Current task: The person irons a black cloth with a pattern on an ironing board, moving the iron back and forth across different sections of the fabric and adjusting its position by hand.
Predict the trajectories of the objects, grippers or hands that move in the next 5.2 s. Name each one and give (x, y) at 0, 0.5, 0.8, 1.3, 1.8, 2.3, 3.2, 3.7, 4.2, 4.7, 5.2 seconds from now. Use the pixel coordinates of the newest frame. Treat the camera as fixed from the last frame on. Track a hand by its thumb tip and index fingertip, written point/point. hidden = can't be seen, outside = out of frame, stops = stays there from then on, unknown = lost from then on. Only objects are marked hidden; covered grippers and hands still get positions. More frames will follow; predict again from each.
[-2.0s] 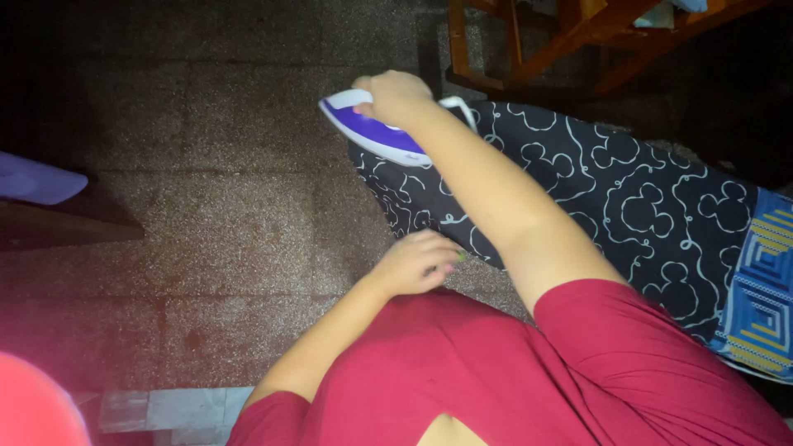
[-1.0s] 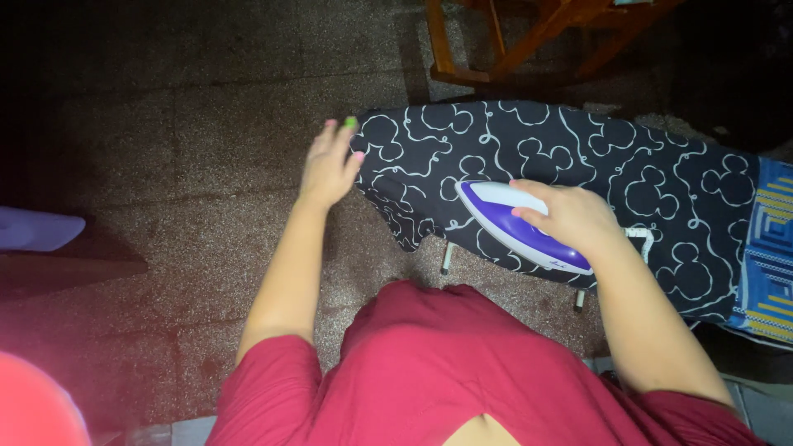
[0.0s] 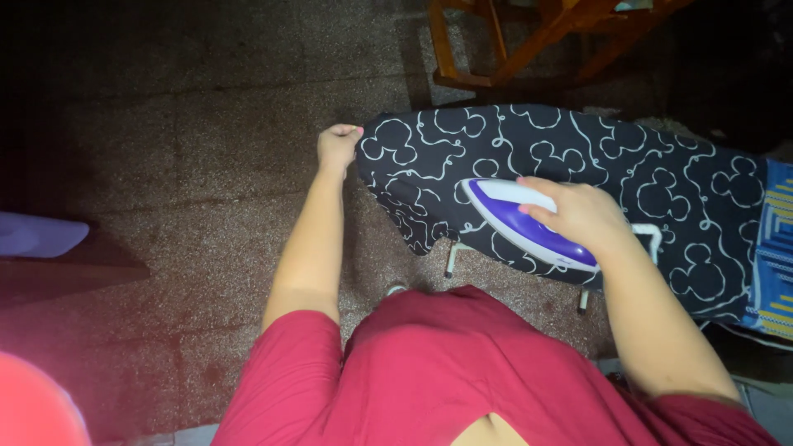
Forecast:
purple and white iron: (527, 225) (415, 177) (426, 141) (597, 145) (601, 236) (759, 241) hidden hidden hidden hidden hidden
black cloth with white mouse pattern: (564, 192) (564, 192) (564, 192) (564, 192) (564, 192) (564, 192) (564, 192) (514, 194) (513, 214) (490, 205) (506, 207)
left hand: (360, 130)/(359, 130) (298, 178)/(300, 188) (284, 187)/(261, 175) (368, 141)/(353, 113) (500, 185)/(496, 142) (571, 225)/(565, 179) (458, 160)/(430, 127) (314, 107)/(298, 102) (347, 114)/(346, 122) (280, 113)/(281, 105) (294, 140)/(292, 136)
right hand: (520, 211)/(521, 180) (401, 168)/(392, 143) (409, 123)/(410, 102) (601, 111)/(617, 98) (619, 221)/(635, 195) outside unknown

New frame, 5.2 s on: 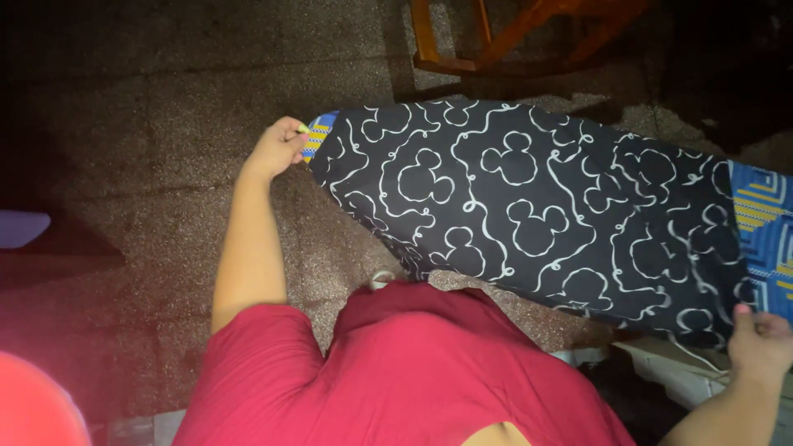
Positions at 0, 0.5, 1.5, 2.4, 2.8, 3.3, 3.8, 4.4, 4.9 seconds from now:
purple and white iron: hidden hidden outside outside outside outside (744, 257) (516, 210) (479, 171)
black cloth with white mouse pattern: (527, 211) (522, 196) (513, 183) (584, 223) stops
left hand: (309, 136)/(307, 133) (345, 95)/(335, 97) (308, 84)/(304, 74) (626, 288)/(632, 237) (697, 351)/(734, 329) (537, 263)/(528, 224) (509, 302)/(518, 292) (464, 296)/(479, 287) (429, 226)/(427, 217)
right hand: (739, 296)/(749, 312) (721, 211)/(728, 217) (720, 179)/(743, 185) outside outside outside unknown

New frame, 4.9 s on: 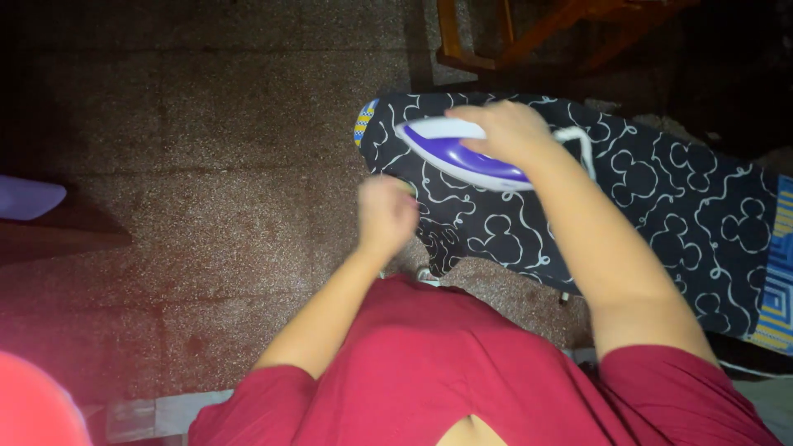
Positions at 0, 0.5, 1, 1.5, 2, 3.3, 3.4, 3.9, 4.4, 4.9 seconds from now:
purple and white iron: (462, 155) (425, 146) (472, 170) (393, 138) (446, 170) (409, 142) (427, 160) (411, 128) (454, 192) (470, 140)
left hand: (409, 206)/(407, 197) (361, 156)/(343, 133) (353, 152)/(353, 139) (353, 158)/(349, 138) (357, 159)/(357, 138) (365, 157)/(351, 142) (364, 157)/(351, 140) (360, 157)/(351, 138) stops
right hand: (465, 146)/(448, 115) (425, 136)/(415, 104) (472, 161)/(454, 132) (393, 127)/(380, 98) (444, 160)/(435, 127) (409, 126)/(405, 103) (425, 145)/(420, 118) (414, 111)/(416, 91) (454, 174)/(457, 144) (469, 120)/(480, 98)

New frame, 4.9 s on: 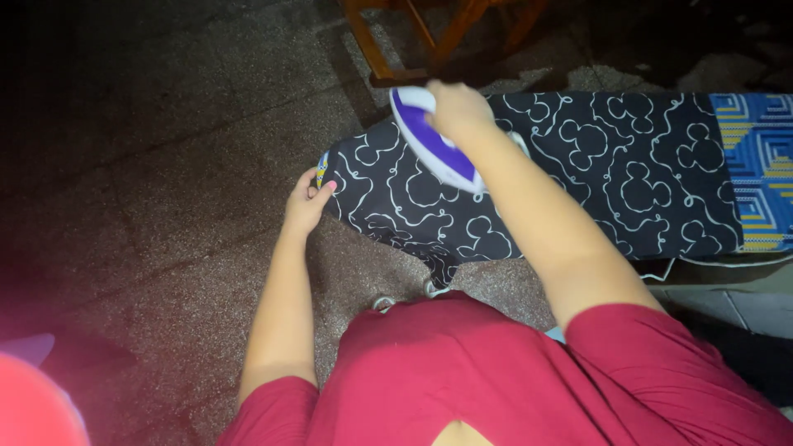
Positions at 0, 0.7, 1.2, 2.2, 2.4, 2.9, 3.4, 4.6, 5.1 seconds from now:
purple and white iron: (434, 140) (460, 151) (482, 211) (442, 202) (383, 167) (493, 208) (484, 124) (555, 209) (557, 120)
left hand: (333, 186)/(320, 170) (384, 180)/(361, 148) (331, 149)/(314, 137) (291, 151)/(308, 151) (283, 152)/(302, 152) (334, 132)/(305, 131) (340, 138)/(307, 133) (339, 142)/(300, 137) (365, 152)/(319, 132)
right hand: (428, 122)/(431, 99) (455, 127)/(456, 98) (476, 189)/(469, 156) (426, 190)/(413, 159) (372, 154)/(363, 128) (488, 189)/(487, 152) (484, 97)/(492, 78) (557, 189)/(555, 156) (559, 89)/(569, 72)

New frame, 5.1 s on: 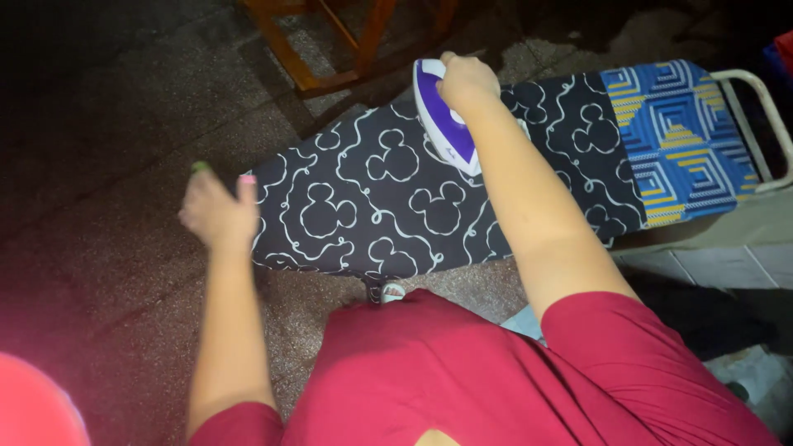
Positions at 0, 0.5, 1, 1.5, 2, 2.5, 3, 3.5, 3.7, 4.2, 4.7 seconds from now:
purple and white iron: (445, 116) (465, 211) (471, 108) (476, 207) (481, 105) (489, 217) (442, 113) (433, 218) (440, 208) (508, 109) (513, 129)
left hand: (253, 179)/(203, 167) (364, 210)/(341, 175) (359, 208)/(340, 172) (377, 225)/(384, 200) (381, 231)/(390, 210) (387, 232)/(396, 214) (375, 233)/(381, 212) (354, 224)/(353, 199) (353, 226)/(353, 199) (353, 227)/(353, 201) (401, 232)/(406, 204)
right hand: (438, 86)/(446, 67) (461, 193)/(460, 157) (472, 80)/(480, 60) (476, 185)/(482, 151) (488, 76)/(495, 53) (488, 199)/(492, 164) (441, 83)/(450, 63) (434, 207)/(434, 171) (441, 193)/(445, 159) (513, 81)/(525, 61) (514, 102)/(525, 81)

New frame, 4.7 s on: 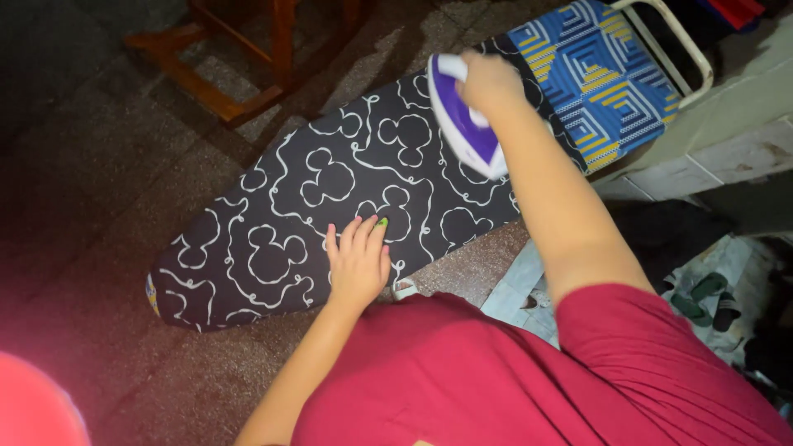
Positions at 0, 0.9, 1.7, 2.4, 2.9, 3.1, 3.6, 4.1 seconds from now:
purple and white iron: (466, 116) (494, 68) (534, 150) (518, 64) (560, 144) (528, 88) (515, 61) (575, 172)
left hand: (384, 251)/(381, 223) (390, 245)/(382, 217) (329, 243)/(303, 226) (397, 247)/(383, 230) (404, 241)/(387, 222) (405, 242)/(386, 223) (405, 239)/(386, 219) (380, 249)/(365, 231)
right hand: (459, 89)/(465, 65) (493, 37)/(500, 17) (528, 127)/(531, 94) (509, 36)/(516, 12) (550, 122)/(549, 88) (520, 65)/(522, 35) (508, 33)/(509, 8) (566, 160)/(559, 123)

